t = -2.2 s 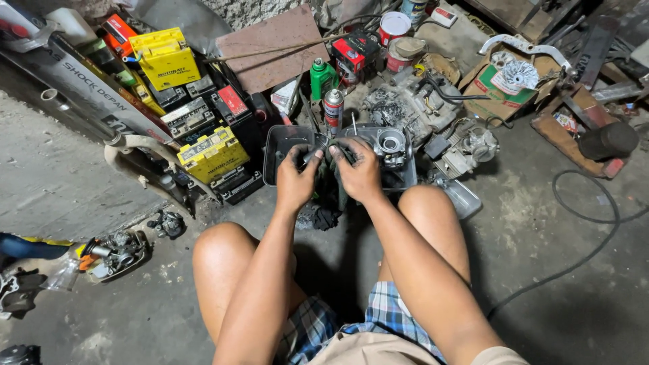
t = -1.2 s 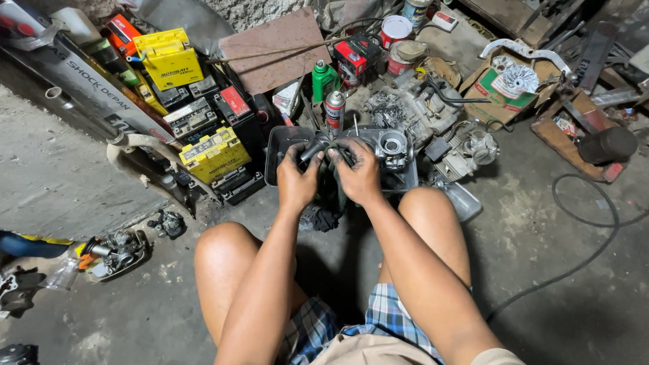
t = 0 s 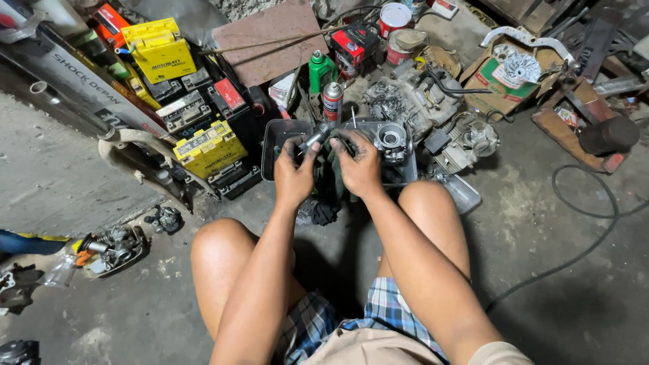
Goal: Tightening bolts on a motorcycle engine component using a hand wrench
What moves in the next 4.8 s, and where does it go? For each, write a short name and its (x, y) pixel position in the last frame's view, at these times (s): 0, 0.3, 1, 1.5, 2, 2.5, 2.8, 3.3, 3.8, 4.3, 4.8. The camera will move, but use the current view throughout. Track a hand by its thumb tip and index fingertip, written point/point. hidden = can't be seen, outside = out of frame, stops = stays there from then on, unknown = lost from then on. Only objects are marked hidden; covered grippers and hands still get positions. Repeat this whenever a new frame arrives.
left hand: (316, 143)/(306, 141) (308, 139)/(310, 146) (327, 147)/(320, 146) (331, 153)/(320, 144) (323, 149)/(315, 142) (324, 148)/(313, 138) (325, 149)/(312, 139) (326, 150)/(313, 140) (325, 153)/(320, 137) (313, 157)/(310, 138) (323, 159)/(322, 139)

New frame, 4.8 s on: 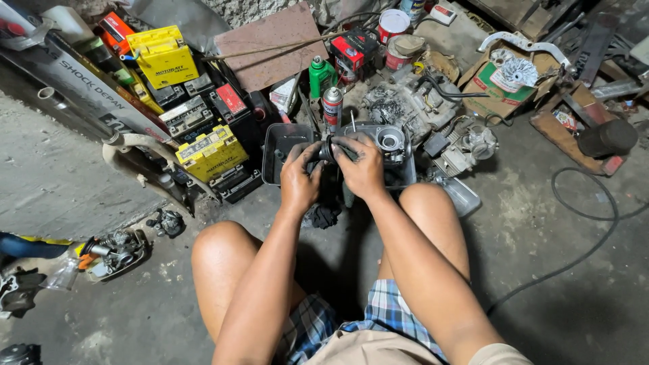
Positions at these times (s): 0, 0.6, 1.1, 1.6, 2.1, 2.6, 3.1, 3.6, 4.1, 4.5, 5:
black diaphragm with metal slide: (326, 149) (309, 134) (309, 131) (309, 134) (317, 134) (331, 128) (328, 126) (323, 121) stops
left hand: (323, 162)/(322, 142) (310, 149)/(298, 132) (311, 147)/(304, 134) (313, 145)/(306, 142) (321, 143)/(313, 140) (342, 145)/(329, 138) (336, 138)/(330, 137) (330, 133)/(327, 135) (332, 131)/(329, 134) (331, 133)/(326, 134) (334, 135)/(323, 131)
right hand: (336, 147)/(334, 140) (343, 138)/(341, 134) (344, 141)/(345, 130) (342, 142)/(340, 130) (328, 153)/(331, 142) (341, 150)/(344, 142) (341, 153)/(345, 139) (342, 152)/(342, 138) (346, 147)/(341, 145) stops

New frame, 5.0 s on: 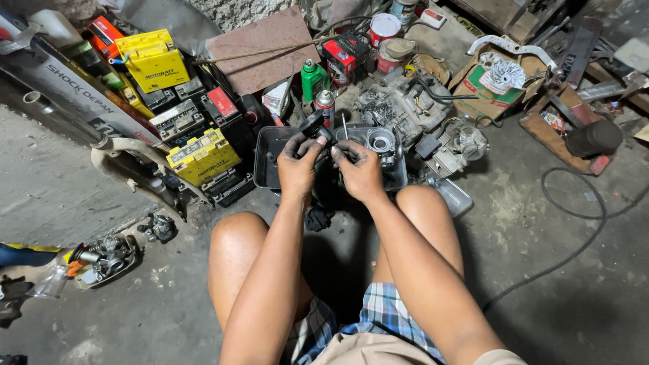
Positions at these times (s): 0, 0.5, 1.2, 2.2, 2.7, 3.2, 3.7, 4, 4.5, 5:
black diaphragm with metal slide: (314, 126) (314, 125) (310, 126) (346, 138) (357, 129) (370, 123) (361, 130) (379, 123) (409, 117) (391, 135)
left hand: (324, 139)/(313, 135) (325, 140)/(316, 139) (323, 140)/(311, 137) (321, 138)/(320, 139) (336, 145)/(334, 137) (335, 146)/(334, 146) (337, 149)/(334, 149) (333, 148)/(332, 148) (350, 142)/(347, 144) (372, 132)/(363, 135)
right hand: (334, 149)/(332, 148) (335, 153)/(331, 147) (331, 153)/(328, 150) (333, 148)/(336, 147) (348, 137)/(350, 138) (362, 128)/(362, 134) (353, 137)/(352, 136) (378, 126)/(379, 129) (385, 124)/(393, 123) (381, 151)/(389, 146)

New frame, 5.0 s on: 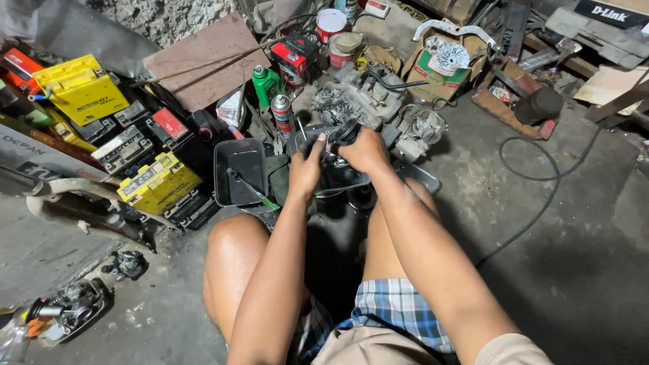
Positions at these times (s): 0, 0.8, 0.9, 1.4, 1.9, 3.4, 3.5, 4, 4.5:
black diaphragm with metal slide: (347, 133) (340, 140) (340, 141) (341, 135) (336, 136) (305, 115) (304, 117) (295, 125) (282, 139)
silver carburetor body: (333, 149) (328, 156) (328, 155) (325, 154) (311, 151) (270, 162) (274, 162) (280, 164) (271, 169)
left hand: (326, 134)/(320, 137) (319, 135)/(326, 138) (318, 136)/(325, 140) (315, 138)/(326, 142) (304, 134)/(297, 132) (258, 141)/(274, 147) (262, 143)/(277, 148) (269, 143)/(282, 148) (261, 142)/(277, 146)
right hand: (340, 151)/(347, 143) (339, 157)/(356, 130) (338, 155)/(356, 130) (330, 147)/(354, 135) (319, 149)/(342, 130) (292, 135)/(298, 121) (290, 137)/(298, 123) (278, 147)/(289, 123) (272, 159)/(283, 132)

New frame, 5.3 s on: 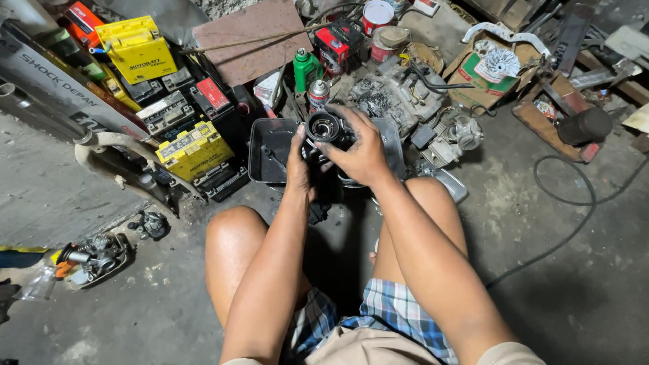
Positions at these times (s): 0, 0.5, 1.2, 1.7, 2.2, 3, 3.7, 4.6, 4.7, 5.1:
right hand: (320, 146)/(328, 107) (331, 142)/(322, 130) (335, 127)/(333, 113) (326, 137)/(337, 120) (343, 124)/(344, 120) (329, 143)/(328, 136) (335, 133)/(341, 127) (353, 123)/(345, 125) (341, 132)/(338, 125) (341, 138)/(332, 138)

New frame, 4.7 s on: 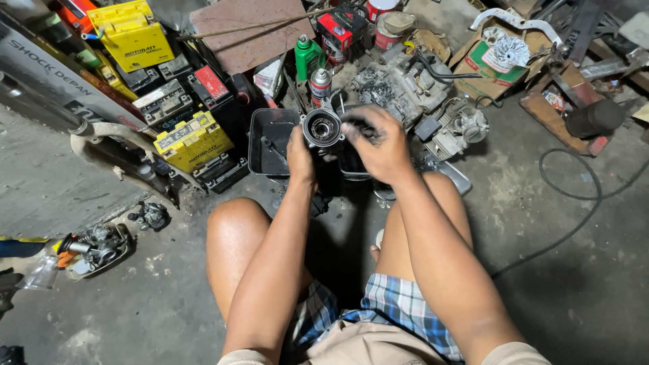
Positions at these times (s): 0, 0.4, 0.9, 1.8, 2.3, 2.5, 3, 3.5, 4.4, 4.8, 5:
black diaphragm with metal slide: (321, 128) (323, 127) (330, 129) (325, 117) (335, 120) (333, 118) (337, 111) (338, 109) (333, 102) (347, 108) (353, 110)
silver carburetor body: (322, 136) (324, 136) (330, 137) (327, 127) (335, 128) (334, 126) (340, 121) (341, 120) (339, 118) (349, 122) (354, 123)
left hand: (303, 122)/(311, 129) (309, 120)/(317, 128) (315, 122)/(321, 132) (312, 110)/(325, 119) (317, 113)/(324, 118) (316, 110)/(325, 117) (307, 96)/(333, 98) (321, 100)/(332, 103) (312, 97)/(341, 104) (330, 100)/(345, 109) (339, 99)/(350, 110)
right hand: (344, 123)/(341, 116) (344, 130)/(335, 129) (350, 125)/(341, 124) (362, 110)/(356, 105) (354, 111)/(356, 109) (377, 99)/(374, 103) (399, 98)/(395, 104) (373, 139)/(375, 125) (366, 132)/(390, 108) (400, 113)/(399, 100) (399, 105)/(396, 103)

